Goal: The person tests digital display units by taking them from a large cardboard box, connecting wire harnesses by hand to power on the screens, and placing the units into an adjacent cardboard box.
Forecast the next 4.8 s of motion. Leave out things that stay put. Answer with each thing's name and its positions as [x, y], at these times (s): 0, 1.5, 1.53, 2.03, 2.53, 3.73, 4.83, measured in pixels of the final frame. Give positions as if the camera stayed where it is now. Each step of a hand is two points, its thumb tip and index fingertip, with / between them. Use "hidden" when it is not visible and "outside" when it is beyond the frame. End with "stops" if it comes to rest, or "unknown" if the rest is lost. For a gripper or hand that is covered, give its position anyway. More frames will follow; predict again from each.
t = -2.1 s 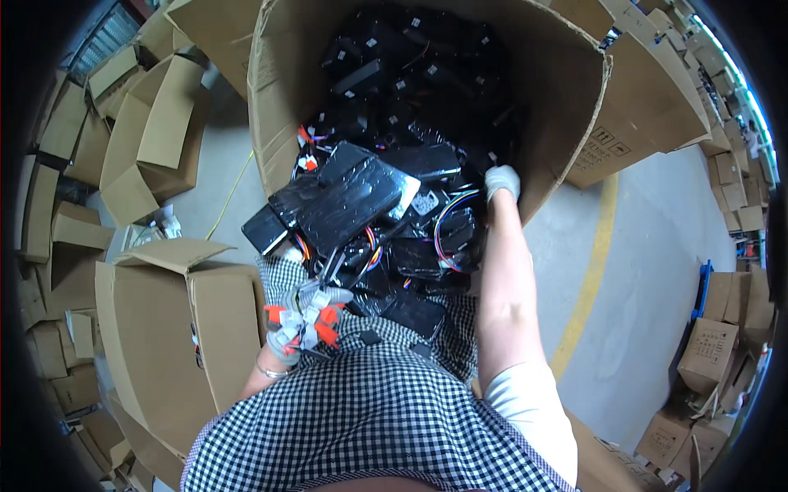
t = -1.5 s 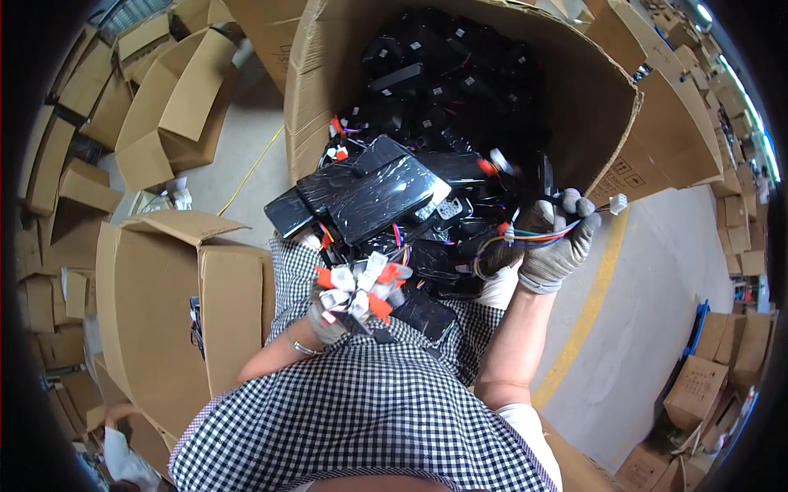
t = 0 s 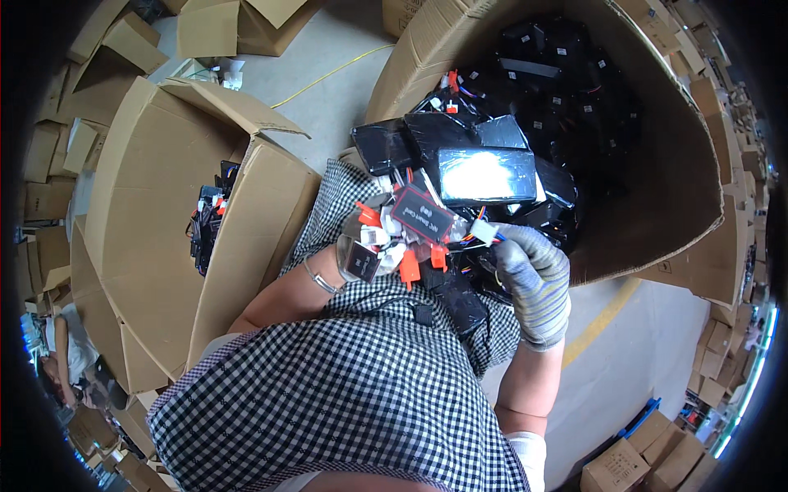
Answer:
bunch of black display units with wire harnesses: [425, 172] [436, 173] [438, 175] [414, 184] [209, 181] [206, 216] hidden
multicolored test cable with white plug: [483, 236] [459, 302] [461, 304] [516, 286] [543, 298] [491, 235] [476, 288]
black digital display unit: [488, 176] [550, 229] [549, 229] [459, 170] hidden hidden hidden
left hand: [406, 238]/[428, 209] [415, 292]/[430, 284] [415, 296]/[431, 288] [443, 231]/[463, 227] [82, 209]/[73, 211] [400, 175]/[412, 166] [422, 286]/[435, 265]
right hand: [502, 244]/[491, 235] [540, 263]/[559, 246] [539, 263]/[559, 245] [528, 317]/[503, 283] [555, 317]/[547, 290] [492, 217]/[491, 215] [452, 285]/[440, 302]

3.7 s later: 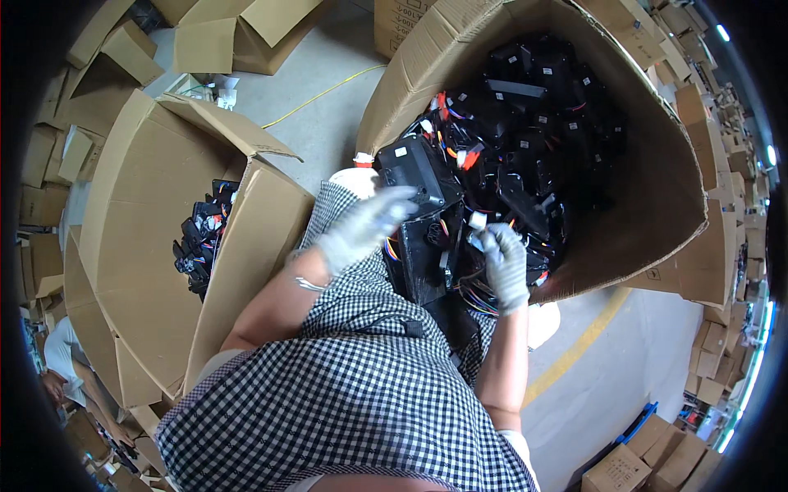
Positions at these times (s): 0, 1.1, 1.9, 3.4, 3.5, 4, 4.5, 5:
multicolored test cable with white plug: [480, 252] [466, 303] [463, 304] [463, 293] [492, 270] [468, 277] [450, 288] hidden
bunch of black display units with wire harnesses: hidden [492, 236] [477, 244] [470, 234] [467, 230] [465, 237] [466, 250] [471, 248]
left hand: [393, 197]/[405, 188] [415, 302]/[427, 282] [381, 310]/[390, 294] [381, 178]/[399, 171] [394, 195]/[402, 184] [400, 301]/[406, 297] [384, 304]/[390, 300] [377, 305]/[383, 278]
right hand: [481, 235]/[480, 233] [444, 301]/[433, 317] [397, 303]/[388, 315] [461, 287]/[459, 284] [485, 275]/[474, 274] [425, 310]/[425, 312] [403, 314]/[402, 314] [502, 312]/[494, 306]

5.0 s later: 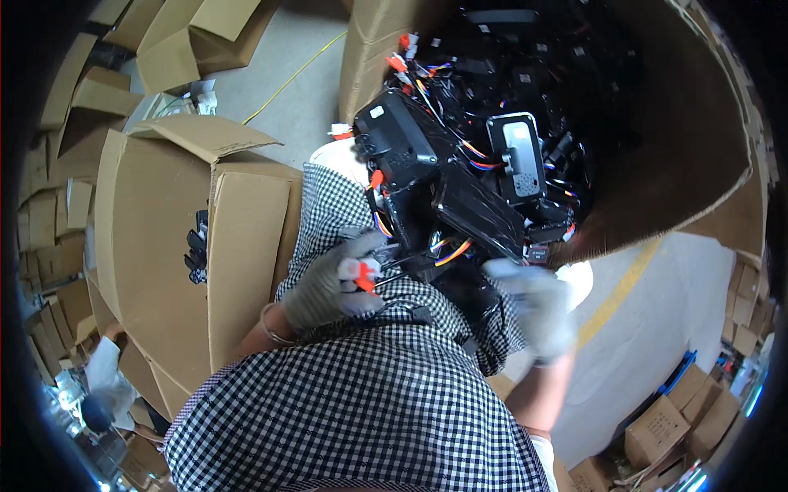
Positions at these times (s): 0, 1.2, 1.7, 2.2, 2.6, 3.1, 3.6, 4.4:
multicolored test cable with white plug: hidden [467, 268] [408, 253] [413, 269] [467, 283] [462, 277] [478, 215] [493, 204]
bunch of black display units with wire harnesses: [474, 215] [389, 152] [391, 159] [393, 153] [387, 160] [386, 201] [385, 202] [378, 190]
left hand: [370, 299]/[375, 265] [327, 206]/[363, 176] [362, 241]/[388, 218] [370, 260]/[393, 238] [357, 295]/[374, 280] [350, 310]/[372, 293] [348, 314]/[359, 290] [346, 300]/[371, 275]
right hand: [522, 288]/[511, 282] [396, 266]/[399, 261] [413, 262]/[416, 269] [421, 277]/[417, 287] [378, 301]/[377, 305] [372, 312]/[376, 314] [475, 154]/[477, 169] [504, 133]/[490, 145]

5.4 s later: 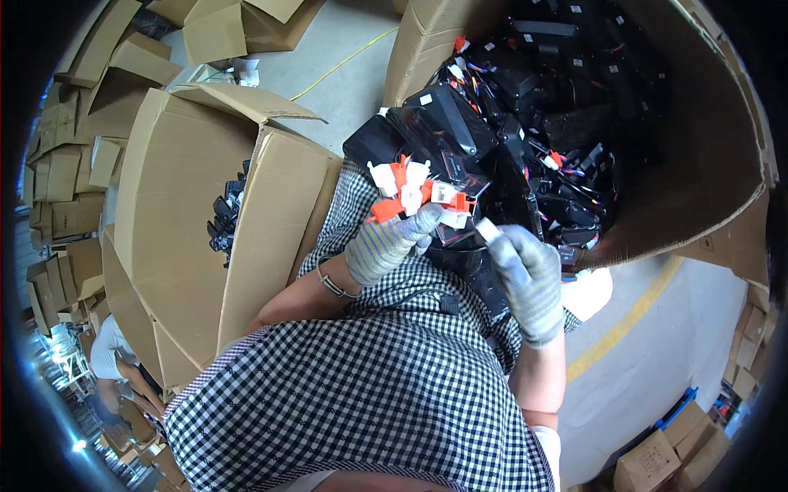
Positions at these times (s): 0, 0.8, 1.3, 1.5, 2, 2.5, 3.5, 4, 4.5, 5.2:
multicolored test cable with white plug: [490, 234] [522, 273] [474, 307] [526, 270] [510, 270] [506, 282] [530, 246] [482, 243] [492, 272] [483, 278]
bunch of black display units with wire harnesses: [419, 160] [422, 172] [419, 168] [438, 159] [437, 168] [436, 169] [438, 171] [435, 174] [457, 180] [448, 182]
left hand: [441, 203]/[445, 200] [447, 243]/[431, 247] [429, 284]/[433, 284] [437, 294]/[444, 288] [427, 279]/[438, 274] [436, 252]/[426, 252] [431, 274]/[455, 255] [417, 297]/[437, 269] [415, 300]/[429, 288] [402, 296]/[420, 268]
right hand: [496, 239]/[489, 249] [465, 266]/[458, 276] [536, 214]/[585, 195] [425, 222]/[433, 182] [473, 304]/[474, 277] [464, 291]/[462, 301] [493, 275]/[489, 248] [543, 212]/[553, 189] [558, 181]/[563, 164] [549, 194]/[539, 170]

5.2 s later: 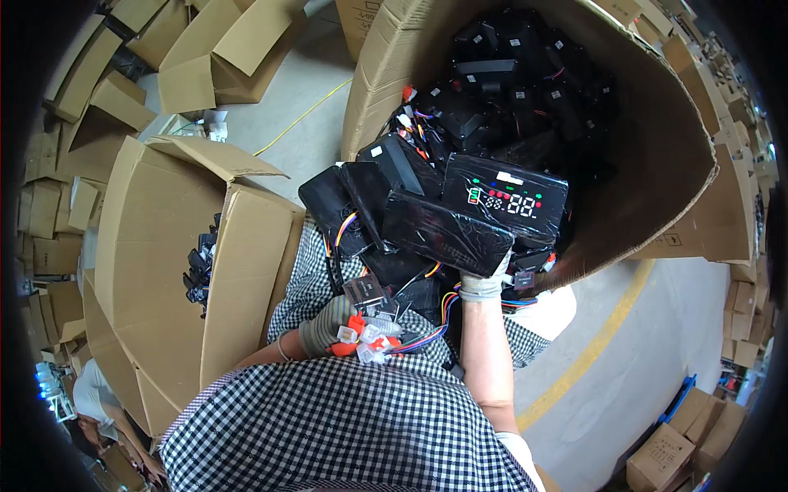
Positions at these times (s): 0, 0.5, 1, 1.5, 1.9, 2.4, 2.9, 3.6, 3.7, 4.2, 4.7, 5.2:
multicolored test cable with white plug: [443, 314] [426, 269] [489, 268] [468, 273] [480, 275] [474, 301] [466, 299] [488, 295] [486, 293] [469, 286] [469, 286] [464, 255]
bunch of black display units with wire harnesses: [400, 228] [380, 196] [172, 227] [189, 267] [204, 260] [196, 269] stops
bunch of black display units with wire harnesses: hidden hidden hidden hidden hidden [435, 252] [382, 230] [365, 229] [366, 228] [393, 222] stops
left hand: [368, 338]/[383, 310] [316, 257]/[336, 269] [50, 241]/[49, 230] [157, 261]/[151, 256] [198, 253]/[181, 245] [429, 239]/[448, 261] [256, 203]/[360, 126] [385, 267]/[397, 270] [383, 275]/[390, 277] [376, 283]/[379, 284] [373, 282]/[378, 284] [376, 287]/[383, 277]
right hand: [499, 226]/[487, 206] [435, 295]/[451, 247] [504, 275]/[490, 262] [481, 208]/[484, 202] [476, 221]/[481, 225] [450, 323]/[451, 304] [466, 270]/[482, 243] [417, 297]/[413, 292] [413, 302]/[410, 300] [397, 294]/[390, 299] [389, 294]/[383, 302] [501, 207]/[504, 207]

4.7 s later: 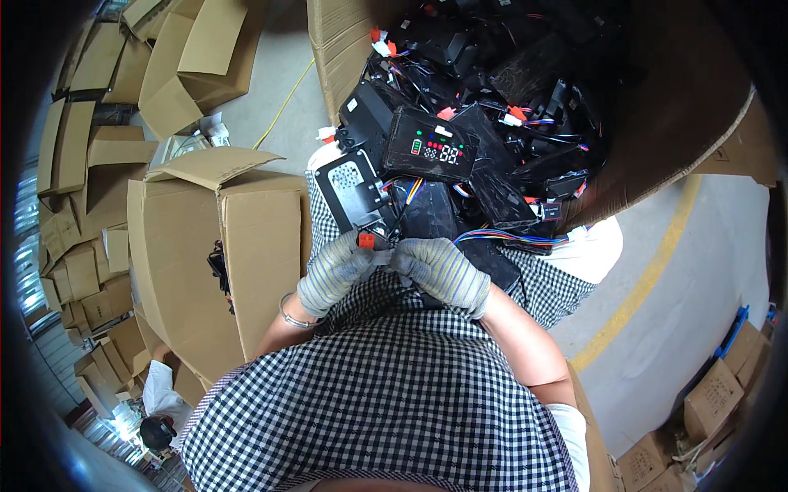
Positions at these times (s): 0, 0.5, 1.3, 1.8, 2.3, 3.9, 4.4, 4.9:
multicolored test cable with white plug: [486, 235] [486, 193] [533, 265] [457, 280] [460, 264] [473, 270] [458, 290] [475, 253]
bunch of black display units with wire harnesses: [388, 175] [388, 178] [377, 188] [365, 202] [367, 198] [365, 208] [367, 207] [356, 193]
black digital display unit: hidden hidden [558, 120] [459, 114] [469, 116] [498, 96] [493, 103] [508, 132]
left hand: [371, 253]/[385, 250] [379, 256]/[387, 241] [376, 251]/[394, 224] [416, 254]/[434, 219] [417, 251]/[433, 230] [438, 297]/[461, 287] [427, 281]/[446, 247] [432, 209]/[439, 186]
right hand: [395, 261]/[393, 268] [516, 132]/[521, 132] [420, 285]/[411, 259] [457, 283]/[439, 270] [467, 267]/[472, 268] [517, 130]/[517, 101] [561, 126]/[543, 132] [446, 210]/[443, 175]

